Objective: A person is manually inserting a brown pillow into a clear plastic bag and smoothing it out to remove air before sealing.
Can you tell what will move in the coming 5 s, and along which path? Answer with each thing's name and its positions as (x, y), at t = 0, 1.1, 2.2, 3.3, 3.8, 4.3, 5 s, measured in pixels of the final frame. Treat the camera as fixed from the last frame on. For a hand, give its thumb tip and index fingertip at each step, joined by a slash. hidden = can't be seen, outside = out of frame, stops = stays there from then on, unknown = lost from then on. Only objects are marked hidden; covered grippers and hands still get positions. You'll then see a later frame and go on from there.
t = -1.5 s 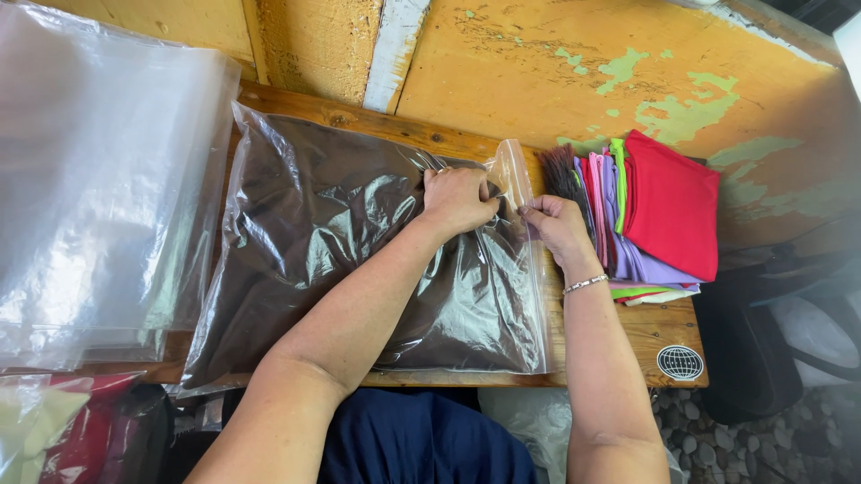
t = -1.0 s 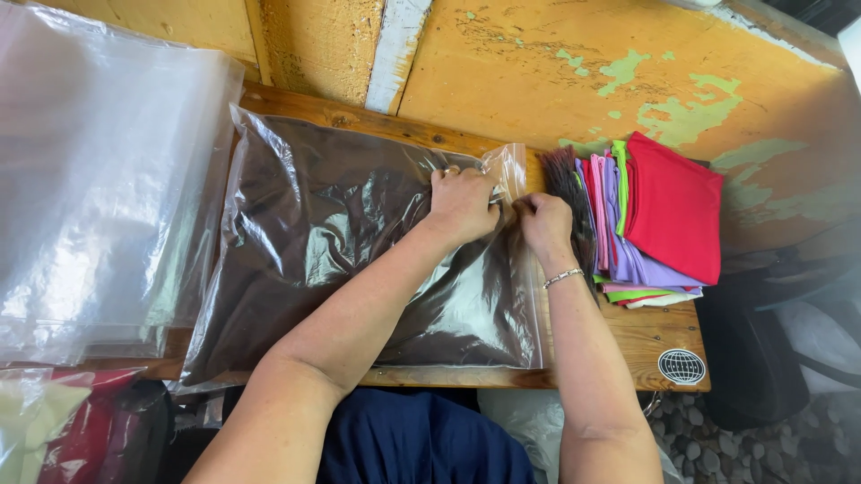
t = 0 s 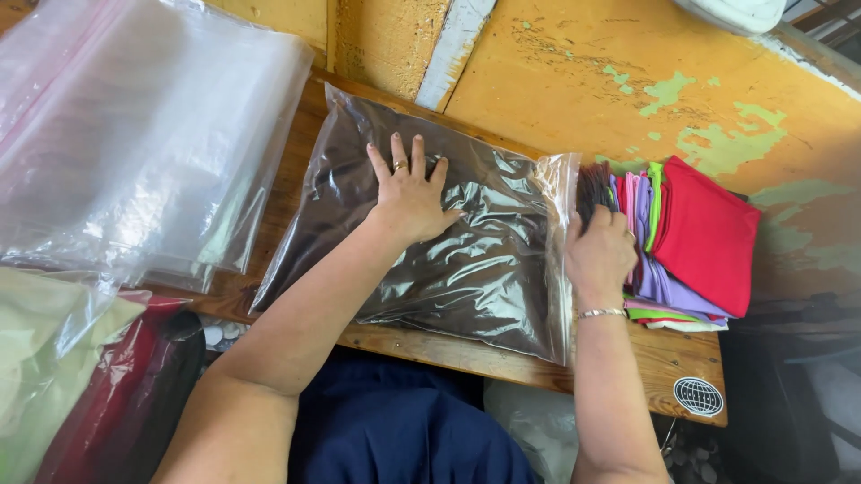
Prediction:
clear plastic bag with brown pillow: (430, 235) (419, 230) (424, 233) (424, 233) (417, 226) (411, 227) (406, 227)
dark feather duster: (595, 215) (485, 225) (507, 244) (612, 279) stops
left hand: (458, 210)/(438, 163) (431, 168)/(423, 140) (428, 187)/(418, 149) (427, 183)/(417, 149) (506, 235)/(511, 182) (568, 233)/(545, 223) (539, 225)/(530, 237)
right hand: (573, 222)/(598, 217) (494, 262)/(496, 234) (510, 266)/(514, 236) (562, 247)/(563, 250) (555, 233)/(558, 232) (545, 237)/(553, 240) (545, 231)/(543, 234)

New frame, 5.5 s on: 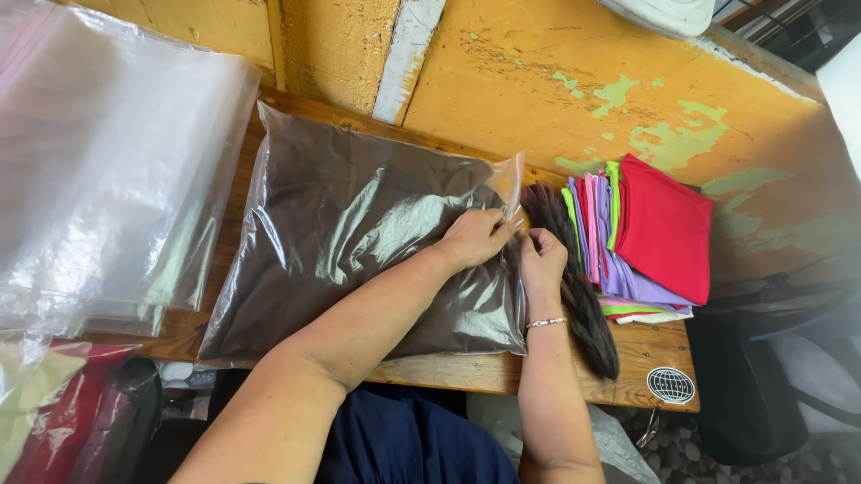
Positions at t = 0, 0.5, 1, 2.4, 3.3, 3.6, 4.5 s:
clear plastic bag with brown pillow: (370, 242) (377, 241) (377, 238) (384, 245) stops
left hand: (512, 225)/(497, 239) (505, 214)/(491, 189) (505, 223)/(488, 190) (507, 170)/(491, 152) (450, 224)/(439, 187) stops
right hand: (523, 233)/(518, 235) (541, 246)/(533, 250) (527, 242)/(528, 247) (438, 299)/(481, 264) (442, 304)/(482, 268) (447, 250)/(473, 214) unknown

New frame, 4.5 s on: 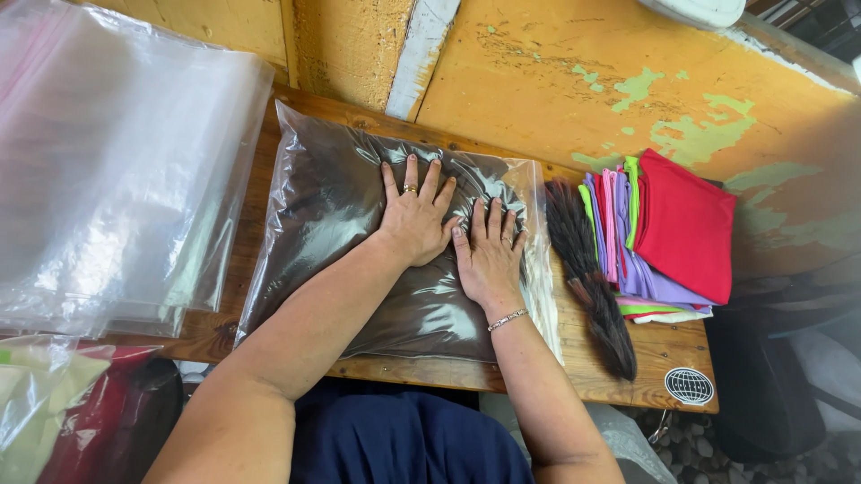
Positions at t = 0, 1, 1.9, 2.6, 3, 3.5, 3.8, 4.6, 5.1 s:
left hand: (459, 220)/(452, 182) (469, 235)/(451, 181) stops

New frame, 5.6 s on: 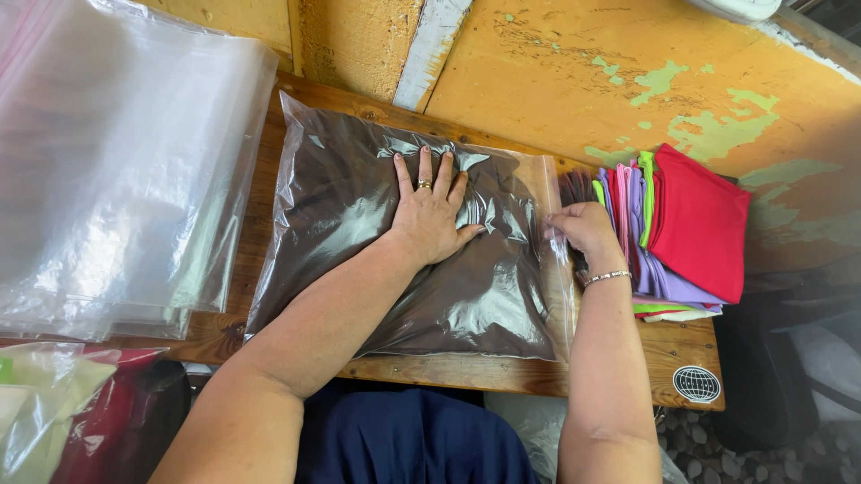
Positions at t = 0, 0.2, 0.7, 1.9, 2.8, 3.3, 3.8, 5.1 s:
right hand: (548, 218)/(547, 221) (555, 218)/(552, 221) (561, 242)/(560, 242) (563, 269)/(561, 270) (566, 280)/(562, 283) (559, 267)/(554, 267) (555, 237)/(553, 240) (552, 199)/(550, 202)

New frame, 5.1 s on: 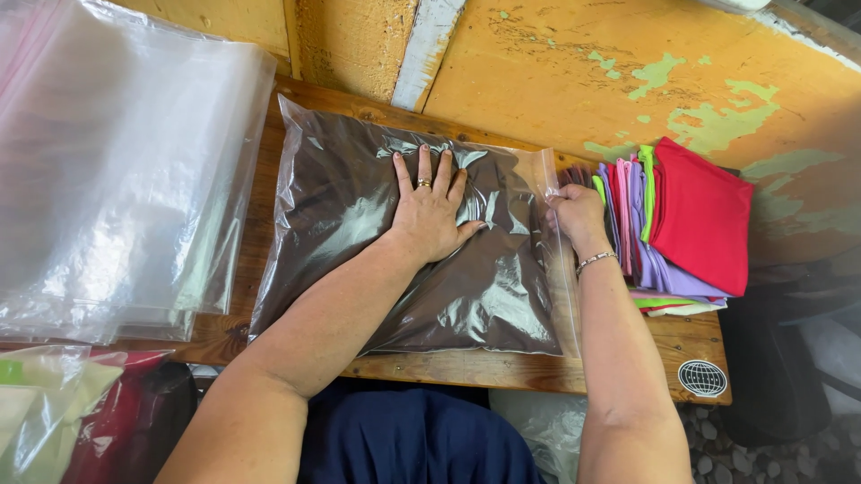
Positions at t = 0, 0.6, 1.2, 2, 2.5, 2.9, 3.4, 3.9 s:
dark feather duster: (576, 180) (576, 180) (576, 180) (600, 265) (481, 240) (555, 255) (574, 262) (509, 255)
left hand: (483, 225)/(462, 173) (483, 224)/(462, 172) (484, 225)/(463, 174) (482, 225)/(461, 173) (457, 180)/(450, 136) (474, 192)/(454, 145) (476, 192)/(455, 144) (432, 156)/(428, 126)
right hand: (551, 195)/(549, 199) (553, 226)/(552, 227) (562, 240)/(564, 229) (598, 278)/(610, 280) (486, 262)/(488, 232) (554, 250)/(563, 248) (571, 264)/(580, 261) (516, 269)/(521, 247)

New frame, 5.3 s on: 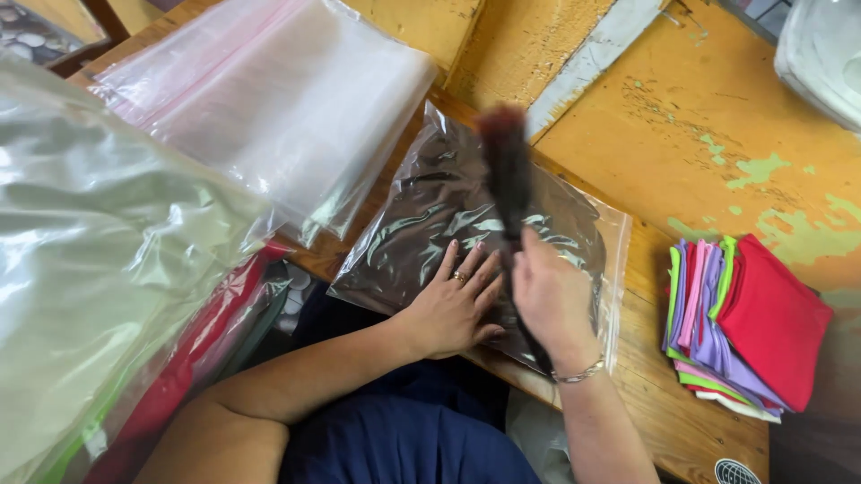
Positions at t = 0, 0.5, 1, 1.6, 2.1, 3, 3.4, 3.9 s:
dark feather duster: (518, 239) (539, 208) (568, 259) (536, 278) (539, 288) (519, 295) (615, 306) (586, 281)
left hand: (504, 330)/(502, 273) (502, 333)/(505, 273) (485, 278)/(466, 225) (483, 282)/(466, 228) stops
right hand: (522, 259)/(527, 228) (541, 223)/(544, 207) (567, 272)/(571, 263) (547, 301)/(549, 274) (541, 304)/(548, 279) (525, 322)/(529, 288) (615, 307)/(623, 302) (589, 288)/(595, 283)

